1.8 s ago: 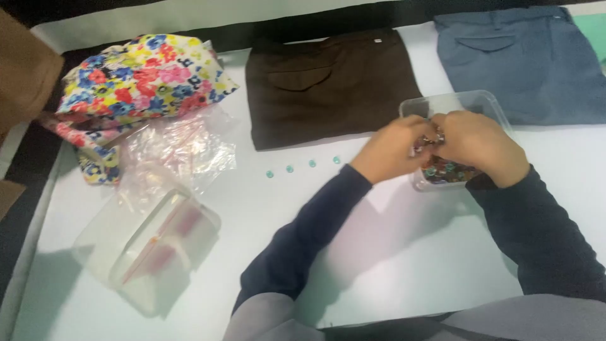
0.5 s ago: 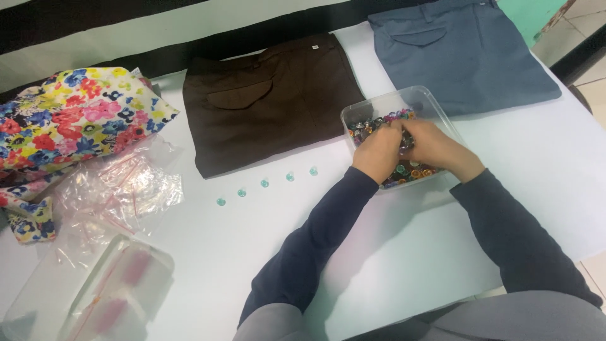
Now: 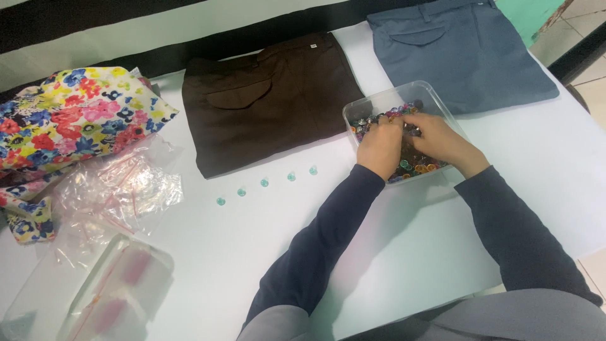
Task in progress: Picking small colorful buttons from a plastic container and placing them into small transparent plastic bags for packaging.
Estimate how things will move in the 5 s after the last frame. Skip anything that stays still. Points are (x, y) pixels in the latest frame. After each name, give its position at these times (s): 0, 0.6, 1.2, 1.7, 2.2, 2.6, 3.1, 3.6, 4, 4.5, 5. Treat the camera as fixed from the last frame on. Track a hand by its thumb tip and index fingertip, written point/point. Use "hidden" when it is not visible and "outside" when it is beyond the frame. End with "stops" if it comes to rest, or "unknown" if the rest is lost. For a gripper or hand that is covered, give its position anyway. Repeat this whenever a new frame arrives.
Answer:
translucent teal button: hidden hidden hidden (388, 111) (321, 166) (321, 183) stops
left hand: (389, 140)/(393, 125) (384, 126)/(379, 102) (386, 153)/(383, 147) (391, 124)/(388, 110) (320, 169)/(320, 159) (317, 193)/(317, 187) (319, 190)/(315, 185) (320, 170)/(317, 162) (378, 140)/(379, 124) (375, 139)/(376, 141) (377, 132)/(378, 120)
right hand: (405, 139)/(394, 122) (398, 130)/(391, 115) (393, 168)/(396, 147) (390, 133)/(393, 115) (328, 175)/(323, 163) (329, 181)/(324, 180) (328, 184)/(321, 177) (328, 173)/(323, 168) (382, 134)/(377, 113) (390, 146)/(385, 136) (393, 122)/(387, 114)

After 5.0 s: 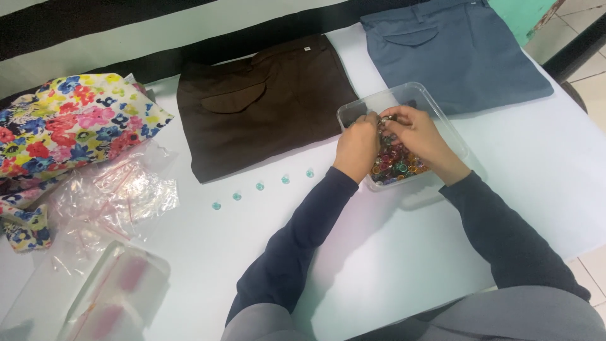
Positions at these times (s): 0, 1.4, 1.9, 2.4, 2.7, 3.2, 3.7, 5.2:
translucent teal button: hidden (372, 122) (309, 183) (293, 190) (292, 192) (291, 193) hidden (291, 193)
left hand: (372, 133)/(372, 121) (374, 127)/(375, 117) (308, 186)/(313, 178) (289, 196)/(295, 189) (287, 197)/(293, 188) (288, 200)/(292, 188) (315, 155)/(314, 133) (379, 123)/(375, 118)
right hand: (387, 123)/(381, 115) (372, 120)/(370, 117) (318, 183)/(317, 181) (318, 186)/(316, 185) (319, 190)/(316, 184) (318, 191)/(314, 182) (334, 154)/(333, 138) (389, 130)/(381, 113)

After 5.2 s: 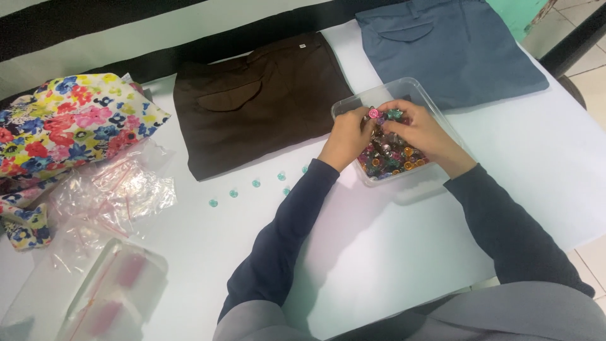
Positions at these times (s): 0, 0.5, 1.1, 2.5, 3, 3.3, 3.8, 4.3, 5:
translucent teal button: hidden hidden (387, 126) (308, 129) (259, 193) stops
left hand: (375, 121)/(371, 116) (379, 144)/(377, 127) (386, 135)/(381, 127) (307, 130)/(304, 124) (253, 198)/(255, 193) (255, 193)/(257, 186) (258, 195)/(257, 190) (275, 156)/(275, 142) (382, 153)/(371, 126)
right hand: (385, 128)/(377, 111) (399, 116)/(384, 112) (389, 121)/(375, 116) (308, 134)/(307, 126) (267, 190)/(264, 187) (265, 196)/(264, 190) (262, 197)/(263, 191) (298, 142)/(301, 128) (371, 161)/(362, 119)

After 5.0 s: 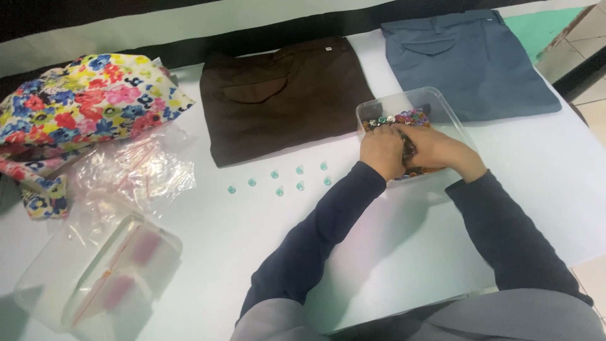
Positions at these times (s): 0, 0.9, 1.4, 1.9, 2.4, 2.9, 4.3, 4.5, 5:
translucent teal button: hidden hidden hidden hidden hidden (400, 141) (252, 191) (251, 200) (254, 201)
left hand: (402, 162)/(393, 134) (397, 141)/(393, 116) (398, 143)/(400, 110) (400, 144)/(404, 111) (406, 146)/(410, 120) (407, 140)/(414, 126) (253, 198)/(258, 189) (247, 207)/(254, 196) (249, 207)/(256, 194)
right hand: (394, 167)/(388, 126) (406, 131)/(400, 117) (405, 134)/(400, 125) (406, 137)/(405, 129) (414, 131)/(412, 130) (410, 131)/(409, 129) (260, 194)/(256, 190) (275, 194)/(267, 185) (287, 193)/(281, 189)

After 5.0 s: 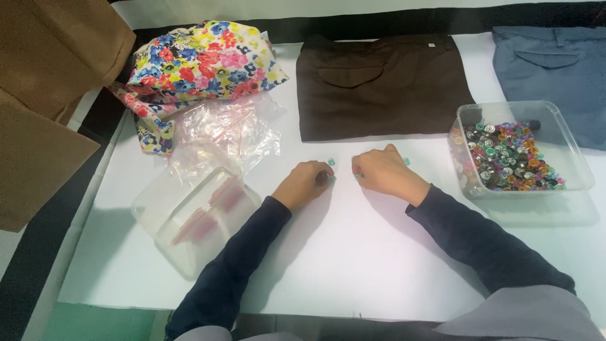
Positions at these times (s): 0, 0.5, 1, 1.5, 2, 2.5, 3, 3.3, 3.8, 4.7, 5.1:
translucent teal button: hidden hidden hidden hidden hidden hidden hidden hidden (513, 143) (484, 137) (371, 151)
left hand: (325, 183)/(332, 173) (325, 180)/(334, 174) (385, 154)/(389, 141) (487, 170)/(485, 155) (482, 167)/(479, 155) (483, 160)/(481, 154) (490, 145)/(482, 143) (496, 140)/(496, 134) (499, 149)/(502, 139) (469, 143)/(478, 135) (366, 154)/(370, 149)
right hand: (363, 179)/(357, 174) (364, 179)/(358, 169) (408, 150)/(409, 141) (495, 189)/(487, 153) (487, 182)/(490, 146) (497, 176)/(492, 147) (509, 155)/(502, 133) (517, 151)/(506, 133) (511, 147)/(508, 133) (475, 148)/(473, 147) (368, 160)/(372, 157)

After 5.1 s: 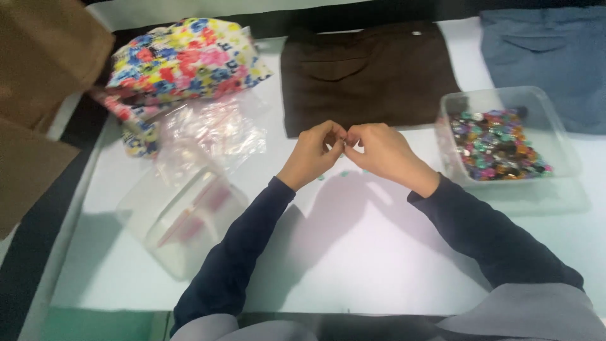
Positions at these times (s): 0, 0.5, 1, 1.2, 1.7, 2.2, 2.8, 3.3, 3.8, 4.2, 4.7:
translucent teal button: (344, 141) (298, 177) (304, 176) (301, 177) (294, 178) (294, 178) (294, 178) (294, 178) (294, 178) (294, 178) hidden
small clear zip bag: hidden hidden hidden hidden (257, 135) (265, 134) (305, 98) (339, 131) (329, 139) (319, 133) (323, 126)
left hand: (342, 144)/(346, 140) (296, 177)/(299, 173) (305, 180)/(307, 172) (298, 173)/(297, 162) (270, 152)/(263, 143) (273, 134)/(263, 129) (310, 103)/(307, 102) (319, 117)/(299, 76) (349, 157)/(341, 116) (334, 153)/(323, 113) (335, 138)/(323, 105)
right hand: (345, 150)/(349, 148) (319, 177)/(319, 167) (324, 176)/(321, 172) (308, 170)/(305, 159) (264, 155)/(259, 148) (273, 125)/(267, 123) (322, 110)/(322, 95) (356, 118)/(358, 133) (341, 121)/(342, 135) (336, 134)/(328, 116) (338, 127)/(331, 122)

